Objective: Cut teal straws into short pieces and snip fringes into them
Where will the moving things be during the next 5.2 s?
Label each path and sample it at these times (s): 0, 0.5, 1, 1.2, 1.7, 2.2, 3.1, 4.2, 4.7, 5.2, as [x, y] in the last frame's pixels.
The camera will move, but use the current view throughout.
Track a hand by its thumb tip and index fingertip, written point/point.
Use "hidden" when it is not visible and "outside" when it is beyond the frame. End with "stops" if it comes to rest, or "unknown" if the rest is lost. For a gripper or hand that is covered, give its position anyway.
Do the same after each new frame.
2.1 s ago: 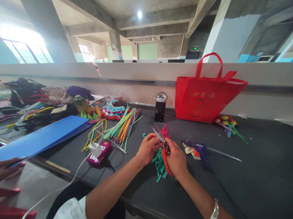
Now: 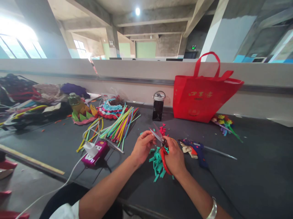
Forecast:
red-handled scissors: [163, 147] [164, 145] [164, 145] [164, 145] [164, 146] [167, 145] [175, 141] [161, 149] stops
short teal straw piece: [154, 131] [154, 134] [155, 135] [155, 134] [156, 136] [157, 135] [163, 144] [154, 135] stops
left hand: [155, 135]/[154, 136] [157, 137]/[155, 138] [157, 137]/[155, 137] [157, 137]/[155, 138] [158, 138]/[157, 138] [158, 138]/[157, 139] [163, 146]/[163, 147] [156, 137]/[154, 139] stops
right hand: [165, 149]/[163, 137] [165, 149]/[162, 139] [166, 149]/[162, 140] [165, 150]/[161, 140] [165, 149]/[162, 139] [165, 146]/[165, 138] [166, 142]/[168, 135] [162, 149]/[160, 140] stops

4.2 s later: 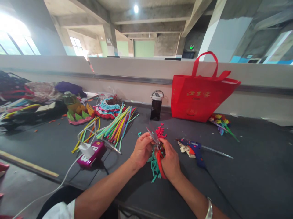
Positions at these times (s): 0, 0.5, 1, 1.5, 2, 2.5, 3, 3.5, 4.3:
red-handled scissors: [159, 149] [159, 149] [159, 149] [164, 146] [170, 143] [173, 142] [162, 148] [159, 149] [159, 149]
short teal straw piece: [152, 135] [151, 135] [152, 135] [153, 134] [160, 144] [161, 144] [151, 131] [152, 133] [152, 133]
left hand: [153, 137]/[152, 139] [153, 137]/[152, 138] [154, 137]/[152, 139] [153, 137]/[152, 139] [158, 146]/[159, 148] [160, 146]/[160, 147] [151, 135]/[151, 136] stops
right hand: [160, 150]/[158, 140] [160, 150]/[158, 140] [160, 150]/[158, 140] [160, 146]/[162, 139] [164, 143]/[167, 135] [164, 142]/[166, 135] [160, 147]/[160, 137] [161, 150]/[159, 140] [160, 150]/[158, 140]

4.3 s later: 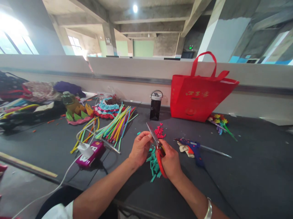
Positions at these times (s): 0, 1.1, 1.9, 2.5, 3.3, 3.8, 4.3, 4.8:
red-handled scissors: [158, 149] [169, 143] [158, 150] [157, 149] [158, 150] [164, 145] [164, 144] [166, 142]
short teal straw piece: [152, 133] [159, 142] [151, 136] [150, 133] [150, 134] [145, 128] [141, 130] [137, 132]
left hand: [152, 136]/[152, 136] [159, 144]/[159, 145] [151, 135]/[150, 137] [152, 136]/[151, 137] [152, 135]/[151, 137] [145, 131]/[145, 132] [138, 134]/[139, 134] [135, 133]/[137, 132]
right hand: [159, 150]/[157, 140] [163, 143]/[164, 135] [159, 150]/[157, 139] [160, 151]/[157, 140] [160, 151]/[156, 141] [161, 145]/[161, 139] [163, 142]/[163, 134] [165, 141]/[165, 133]

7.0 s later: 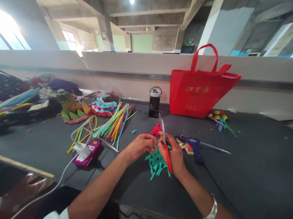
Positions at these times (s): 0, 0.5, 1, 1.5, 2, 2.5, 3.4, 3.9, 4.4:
red-handled scissors: [165, 144] [175, 140] [175, 139] [179, 138] [181, 137] [179, 138] [166, 141] [162, 142] [161, 142]
pile of red straw pieces: [157, 130] [158, 129] [162, 129] [163, 128] [164, 128] [159, 123] stops
left hand: [157, 144]/[156, 144] [159, 134]/[161, 123] [159, 130]/[163, 126] [165, 126]/[166, 124] [166, 128]/[165, 127] [147, 144]/[157, 142] [157, 134]/[156, 133] [155, 134]/[154, 135] [155, 133]/[154, 134]
right hand: [161, 143]/[160, 134] [171, 139]/[170, 132] [171, 139]/[170, 132] [173, 137]/[174, 130] [175, 136]/[176, 129] [173, 137]/[174, 131] [165, 141]/[164, 130] [164, 144]/[160, 132] [163, 144]/[160, 133]

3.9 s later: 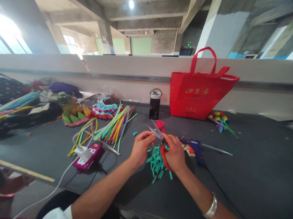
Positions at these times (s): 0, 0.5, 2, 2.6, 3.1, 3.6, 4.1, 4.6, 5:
red-handled scissors: [163, 144] [163, 144] [162, 144] [161, 145] [166, 143] [170, 142] [172, 141] [161, 146] [161, 146]
short teal straw piece: [154, 132] [154, 133] [152, 131] [153, 131] [153, 132] [159, 137] [161, 137] [150, 130] [151, 130]
left hand: [157, 136]/[156, 137] [157, 135]/[156, 136] [155, 134]/[153, 134] [155, 135]/[153, 135] [154, 137]/[153, 135] [160, 141]/[158, 139] [161, 141]/[160, 140] [154, 133]/[151, 134] [153, 134]/[152, 133]

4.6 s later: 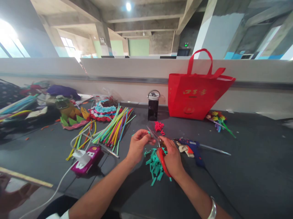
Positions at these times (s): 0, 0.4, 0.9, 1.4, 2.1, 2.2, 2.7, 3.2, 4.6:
red-handled scissors: [160, 148] [160, 148] [160, 148] [160, 147] [163, 147] [165, 146] [172, 144] [170, 144] [160, 149]
short teal straw piece: [149, 133] [149, 132] [150, 134] [151, 133] [151, 134] [153, 135] [161, 145] [161, 145] [153, 135]
left hand: [152, 136]/[150, 136] [151, 136]/[151, 136] [152, 139]/[153, 139] [153, 138]/[152, 138] [153, 138]/[151, 137] [153, 140]/[152, 138] [159, 148]/[160, 146] [161, 147]/[161, 147] [155, 139]/[154, 139]
right hand: [162, 149]/[158, 138] [164, 150]/[157, 138] [164, 150]/[159, 139] [164, 149]/[159, 139] [162, 148]/[160, 139] [162, 146]/[161, 138] [165, 144]/[165, 136] [165, 145]/[164, 137] [164, 151]/[158, 141]

